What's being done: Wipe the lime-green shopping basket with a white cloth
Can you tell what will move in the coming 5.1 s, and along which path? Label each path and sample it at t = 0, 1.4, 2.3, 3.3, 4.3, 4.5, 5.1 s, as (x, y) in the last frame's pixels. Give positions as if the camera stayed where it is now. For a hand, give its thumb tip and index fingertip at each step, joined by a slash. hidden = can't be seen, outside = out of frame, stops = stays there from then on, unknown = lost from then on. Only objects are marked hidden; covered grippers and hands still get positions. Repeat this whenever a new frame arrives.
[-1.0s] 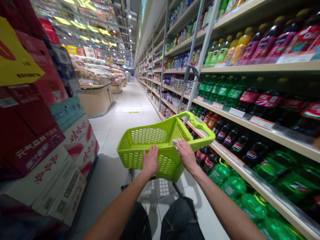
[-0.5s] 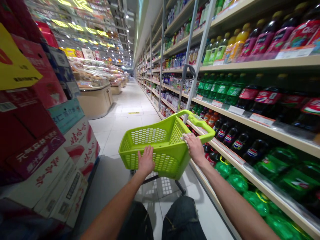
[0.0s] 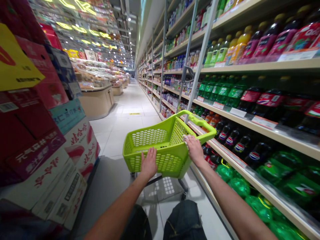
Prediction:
lime-green shopping basket cart: (166, 145) (167, 141) (169, 140) (173, 139) stops
white cloth: (186, 139) (170, 145) (169, 158) (173, 159) (188, 156) (175, 157) (175, 173)
left hand: (155, 165)/(156, 150) (141, 170)/(141, 156) (148, 166)/(151, 154) (155, 168)/(159, 157) (161, 173)/(165, 159) (161, 172)/(165, 159) (158, 171)/(164, 159)
right hand: (187, 146)/(181, 139) (170, 153)/(164, 145) (173, 167)/(166, 156) (176, 166)/(172, 157) (183, 166)/(180, 157) (177, 168)/(171, 160) (178, 181)/(170, 171)

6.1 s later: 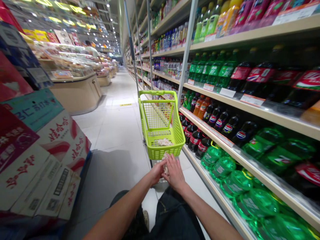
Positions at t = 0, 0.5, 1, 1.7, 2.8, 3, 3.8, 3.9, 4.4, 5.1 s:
white cloth: (166, 167) (177, 156) (161, 160) (170, 143) (179, 153) (182, 142) (163, 142) (174, 140) (173, 139) (167, 141)
left hand: (169, 159)/(173, 160) (155, 159)/(159, 146) (145, 163)/(151, 148) (153, 158)/(158, 145) (151, 159)/(155, 146) (150, 158)/(152, 145) (147, 159)/(151, 145) stops
right hand: (166, 171)/(165, 159) (182, 162)/(175, 155) (162, 166)/(155, 162) (172, 156)/(167, 150) (182, 159)/(179, 149) (182, 150)/(181, 139) (165, 150)/(159, 144) (170, 148)/(166, 141) (170, 148)/(166, 140) (168, 149)/(163, 142)

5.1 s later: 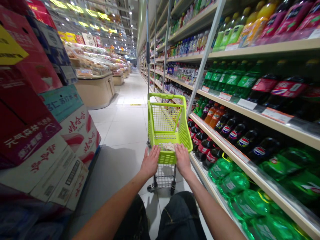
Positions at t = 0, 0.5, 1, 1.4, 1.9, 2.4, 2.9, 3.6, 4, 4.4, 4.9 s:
lime-green shopping basket cart: (169, 129) (168, 129) (166, 130) (162, 131) (157, 131) (154, 133) (153, 134) (158, 134) (160, 137) (159, 135) (153, 133)
white cloth: (178, 147) (176, 148) (194, 146) (184, 147) (176, 141) (162, 138) (150, 131) (142, 128) (157, 133) (182, 141) (196, 141)
left hand: (156, 161)/(160, 149) (155, 153)/(159, 148) (173, 160)/(177, 152) (164, 148)/(170, 137) (155, 147)/(160, 135) (145, 143)/(148, 130) (138, 142)/(142, 130) (131, 136)/(134, 127) (141, 140)/(143, 131) (145, 142)/(147, 132) (151, 145)/(154, 134)
right hand: (179, 155)/(174, 147) (176, 156)/(171, 149) (196, 155)/(190, 146) (187, 157)/(182, 147) (179, 145)/(175, 140) (167, 141)/(162, 136) (154, 137)/(150, 129) (146, 134)/(141, 129) (158, 137)/(156, 133) (180, 142)/(177, 138) (195, 144)/(192, 139)

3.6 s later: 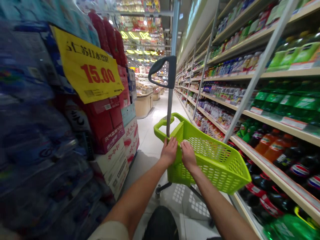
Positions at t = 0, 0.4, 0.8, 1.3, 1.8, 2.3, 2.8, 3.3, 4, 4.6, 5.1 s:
lime-green shopping basket cart: (200, 153) (201, 157) (200, 154) (193, 151) (192, 149) (192, 149) (193, 152) stops
white cloth: (183, 144) (197, 152) (226, 167) (245, 173) (244, 171) (241, 171) (224, 175) (213, 176) (202, 159) (193, 162) (188, 162)
left hand: (174, 150)/(177, 141) (182, 155)/(184, 147) (185, 158)/(188, 149) (190, 162)/(194, 151) (190, 163)/(194, 151) (190, 164)/(194, 152) (190, 165)/(195, 153) (185, 174)/(192, 165) (176, 176)/(182, 165) (174, 175)/(180, 165) (167, 174)/(173, 163)
right hand: (186, 150)/(182, 145) (198, 157)/(196, 151) (223, 167)/(219, 163) (244, 177)/(240, 169) (244, 181)/(243, 169) (240, 188)/(238, 175) (227, 188)/(220, 175) (217, 187)/(208, 175) (204, 175)/(198, 165) (194, 172)/(189, 165) (189, 173)/(184, 166)

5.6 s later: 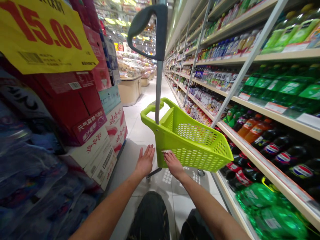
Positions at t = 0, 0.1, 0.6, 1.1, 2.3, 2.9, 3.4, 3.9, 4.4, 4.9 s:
lime-green shopping basket cart: (185, 139) (185, 139) (185, 139) (186, 137) (180, 135) (178, 137) (177, 138) stops
white cloth: (167, 152) (160, 142) (159, 136) (173, 124) (226, 149) (230, 151) (219, 146) (210, 144) (204, 143) (209, 143)
left hand: (147, 162)/(154, 148) (145, 162)/(151, 148) (144, 158)/(149, 144) (158, 138)/(162, 125) (176, 143)/(181, 134) (184, 151)/(184, 138) (187, 154)/(186, 141) (187, 156)/(187, 142) stops
right hand: (166, 158)/(161, 153) (160, 152)/(156, 147) (159, 147)/(154, 141) (171, 139)/(168, 131) (223, 150)/(218, 146) (226, 153)/(220, 146) (217, 156)/(211, 147) (210, 154)/(205, 146) (206, 155)/(200, 147) (211, 156)/(204, 147)

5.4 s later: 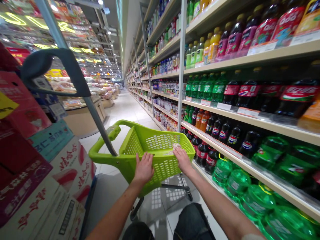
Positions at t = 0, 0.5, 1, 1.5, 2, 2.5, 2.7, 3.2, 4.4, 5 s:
lime-green shopping basket cart: (147, 155) (147, 155) (151, 156) (156, 156) (158, 156) (157, 152) (156, 151) (154, 149) (150, 146) (151, 149)
white cloth: (177, 147) (168, 146) (171, 147) (179, 146) (167, 148) (146, 144) (155, 143) (127, 132) (153, 142) (167, 139)
left hand: (151, 166)/(152, 154) (146, 164)/(149, 156) (150, 165)/(152, 157) (146, 165)/(149, 153) (127, 160)/(128, 149) (128, 157)/(128, 149) (129, 157)/(129, 149) (131, 157)/(136, 149) (139, 153)/(135, 143) (137, 144)/(138, 139)
right hand: (179, 157)/(172, 151) (174, 158)/(166, 151) (176, 158)/(168, 150) (181, 157)/(174, 149) (169, 158)/(162, 149) (150, 154)/(142, 145) (157, 152)/(150, 145) (135, 141)/(124, 140) (158, 149)/(151, 141) (168, 148)/(162, 139)

